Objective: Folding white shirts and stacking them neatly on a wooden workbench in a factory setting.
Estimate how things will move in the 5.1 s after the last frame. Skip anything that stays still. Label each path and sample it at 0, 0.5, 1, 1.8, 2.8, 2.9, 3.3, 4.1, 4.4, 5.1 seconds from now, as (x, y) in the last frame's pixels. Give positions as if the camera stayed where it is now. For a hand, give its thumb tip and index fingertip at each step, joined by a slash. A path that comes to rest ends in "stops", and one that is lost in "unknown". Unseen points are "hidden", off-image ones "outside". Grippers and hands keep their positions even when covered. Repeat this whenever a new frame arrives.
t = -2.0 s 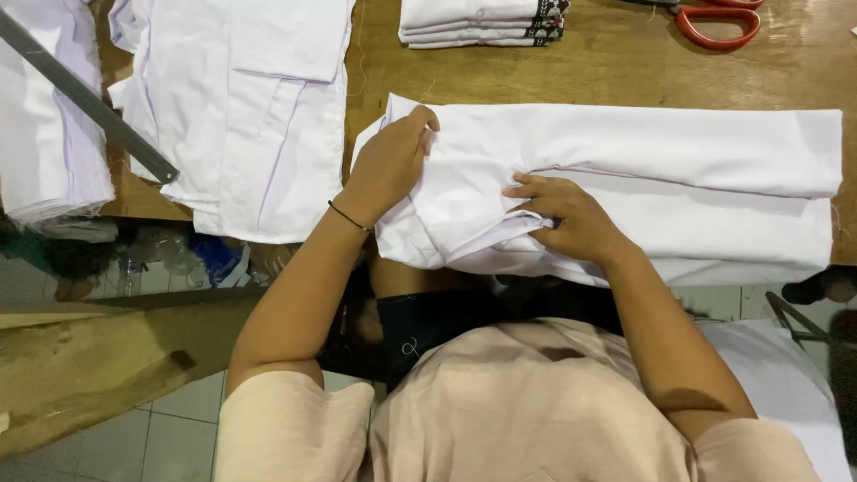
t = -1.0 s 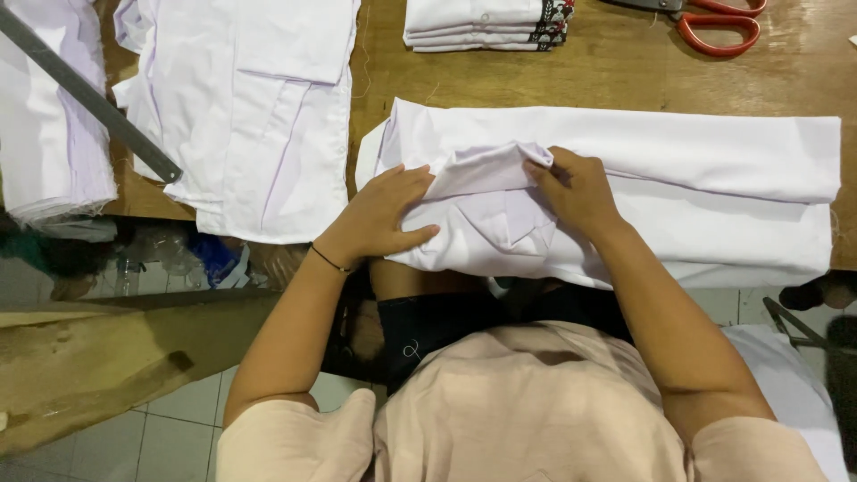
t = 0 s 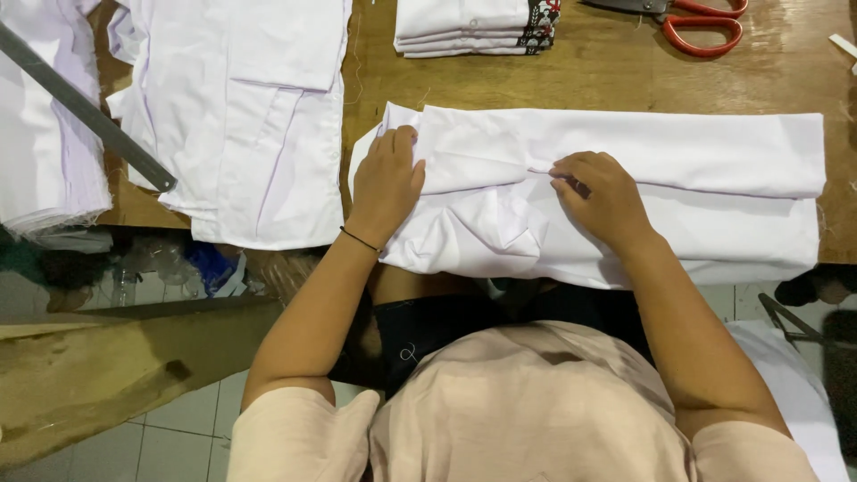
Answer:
white shirt with red tag and black badge: (589, 194) (592, 195) (585, 192) (588, 196) (599, 198) (595, 196) (584, 205) (607, 219) (611, 206) (594, 182)
left hand: (420, 162)/(413, 142) (375, 140)/(406, 100) (372, 114)/(397, 104) (471, 175)/(476, 134) (449, 293)/(456, 249) (437, 296)/(444, 244) (416, 290)/(428, 275) (420, 273)/(419, 264) (417, 247)/(415, 238) (396, 207)/(403, 200)
right hand: (553, 182)/(553, 173) (498, 186)/(492, 169) (509, 187)/(493, 167) (510, 182)/(511, 144) (781, 288)/(798, 283) (784, 295)/(813, 296) (754, 284)/(798, 276) (838, 320)/(812, 283) (834, 277)/(831, 278) (807, 216)/(833, 247)

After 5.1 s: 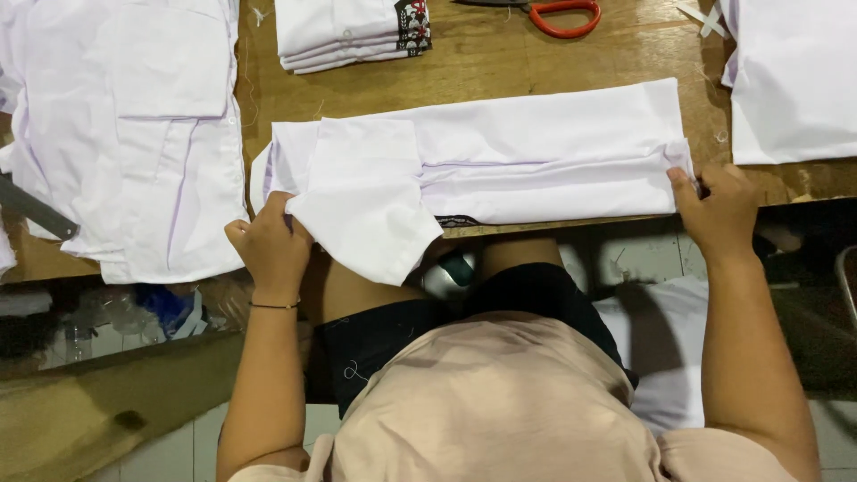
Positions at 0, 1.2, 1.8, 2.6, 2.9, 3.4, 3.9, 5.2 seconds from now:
white shirt with red tag and black badge: (475, 169) (468, 169) (463, 163) (462, 171) (452, 170) (460, 171) (463, 169) (470, 171)
left hand: (288, 220)/(296, 212) (294, 207)/(320, 185) (294, 216)/(316, 178) (301, 177)/(303, 190) (311, 169)/(274, 138) (351, 204)/(341, 163) (421, 213)/(393, 160) (331, 150)/(319, 104)
right hand: (676, 173)/(701, 198) (589, 194)/(589, 151) (562, 193)/(566, 156) (408, 166)/(406, 163) (401, 155)/(414, 157) (432, 176)/(442, 171) (403, 133)/(392, 114) (412, 166)/(425, 159)

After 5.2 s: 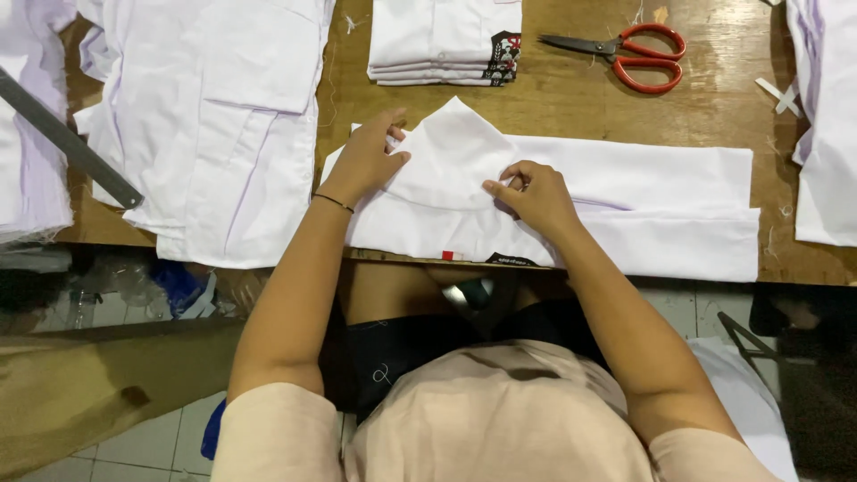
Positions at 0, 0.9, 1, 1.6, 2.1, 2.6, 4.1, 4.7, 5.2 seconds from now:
left hand: (406, 159)/(403, 113) (388, 178)/(407, 162) (387, 192)/(410, 172) (380, 171)/(386, 152) (398, 187)/(402, 179) (403, 199)/(404, 185) (458, 175)/(438, 173) (450, 166)/(427, 173) (413, 138)/(396, 124)
right hand: (490, 188)/(501, 183) (492, 208)/(481, 199) (493, 206)/(480, 198) (494, 214)/(485, 208) (488, 210)/(480, 210) (458, 232)/(466, 209) (680, 214)/(689, 214) (699, 201)/(712, 208) (729, 192)/(741, 191)

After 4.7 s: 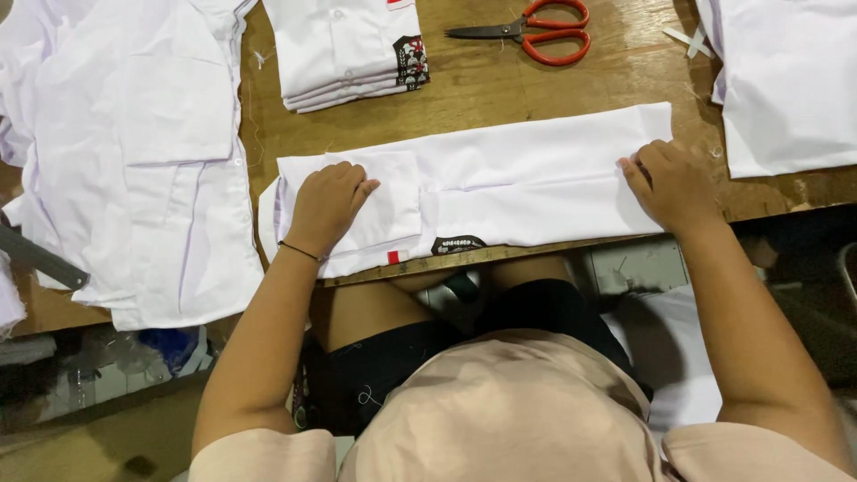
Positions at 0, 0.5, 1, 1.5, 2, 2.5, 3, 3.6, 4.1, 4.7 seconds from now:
left hand: (374, 181)/(355, 192) (333, 161)/(316, 151) (325, 158)/(324, 158) (315, 151)/(318, 146) (370, 180)/(351, 189) (444, 177)/(441, 155) (458, 189)/(462, 159) (541, 201)/(540, 164) (628, 201)/(625, 161) (613, 200)/(618, 161)
right hand: (625, 163)/(640, 167) (653, 147)/(665, 143) (668, 121)/(670, 123) (666, 121)/(673, 109) (666, 114)/(683, 117) (559, 146)/(570, 111) (606, 151)/(625, 119) (650, 147)/(674, 117) (658, 160)/(677, 164) (660, 154)/(681, 151)

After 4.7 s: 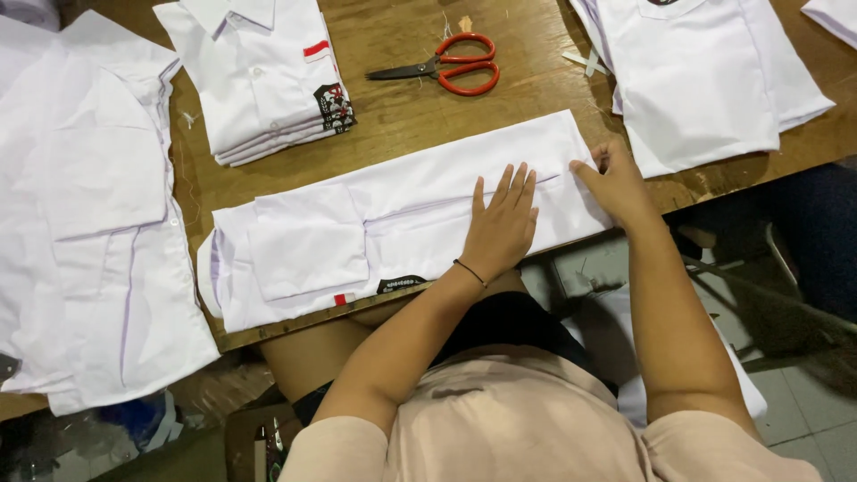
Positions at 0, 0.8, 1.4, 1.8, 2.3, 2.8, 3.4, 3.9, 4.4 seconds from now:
white shirt with red tag and black badge: (408, 221) (404, 220) (380, 228) (379, 229) (378, 231) (380, 230) (381, 228) (422, 208) (434, 207)
left hand: (533, 211)/(533, 174) (533, 186)/(531, 159) (486, 154)/(509, 172) (523, 125)/(504, 123) (519, 131)/(519, 116) (525, 133)/(538, 112) (517, 231)/(511, 189) (526, 208)/(521, 161) (434, 181)/(444, 152)
right hand: (575, 163)/(593, 157) (617, 138)/(567, 125) (499, 222)/(515, 153) (481, 230)/(502, 164) (477, 230)/(495, 170) (472, 234)/(493, 178) (524, 190)/(537, 185) (563, 147)/(572, 151) (563, 145)/(581, 157)

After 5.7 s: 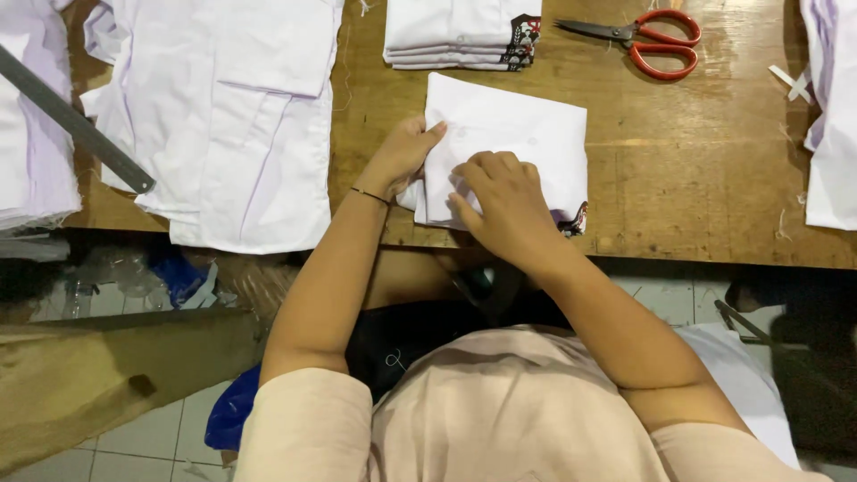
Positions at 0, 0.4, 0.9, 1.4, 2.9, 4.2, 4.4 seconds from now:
white shirt with red tag and black badge: (502, 154) (500, 152) (507, 152) (512, 159) (508, 159) (524, 154) (524, 171)
left hand: (442, 126)/(445, 133) (448, 122)/(433, 113) (441, 130)/(427, 82) (460, 151)/(448, 111) (439, 142)/(448, 112) (460, 168)/(464, 154) (452, 142)/(486, 125)
right hand: (456, 199)/(458, 177) (462, 233)/(460, 207) (572, 227)/(599, 199) (584, 236)/(578, 225) (531, 170)/(550, 133) (574, 172)/(584, 154) (540, 253)/(517, 251)

